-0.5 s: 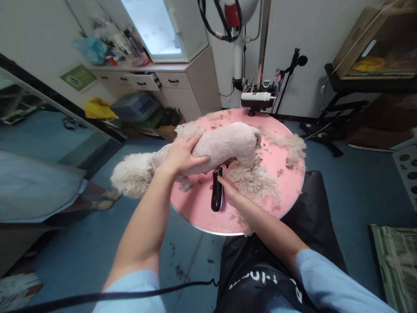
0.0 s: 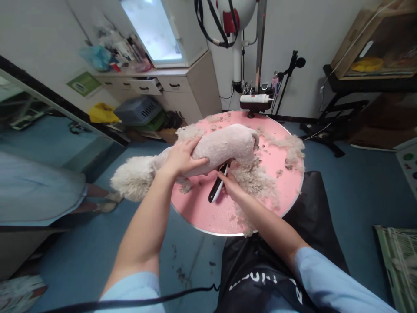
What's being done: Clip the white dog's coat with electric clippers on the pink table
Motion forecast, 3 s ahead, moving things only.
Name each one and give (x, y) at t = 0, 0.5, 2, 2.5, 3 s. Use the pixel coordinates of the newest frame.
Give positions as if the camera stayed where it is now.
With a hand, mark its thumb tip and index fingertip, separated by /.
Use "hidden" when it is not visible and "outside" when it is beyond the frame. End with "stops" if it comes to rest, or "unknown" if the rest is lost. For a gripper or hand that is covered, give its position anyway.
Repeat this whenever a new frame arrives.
black and white electric clippers: (218, 183) (218, 193) (232, 184) (288, 169) (272, 161)
left hand: (206, 158)/(203, 136) (210, 160)/(205, 136) (215, 163)/(217, 156) (224, 144)/(227, 151) (240, 148)/(242, 148)
right hand: (215, 173)/(217, 175) (221, 175)/(218, 176) (239, 172)/(240, 176) (312, 170)/(296, 165) (261, 167)/(264, 160)

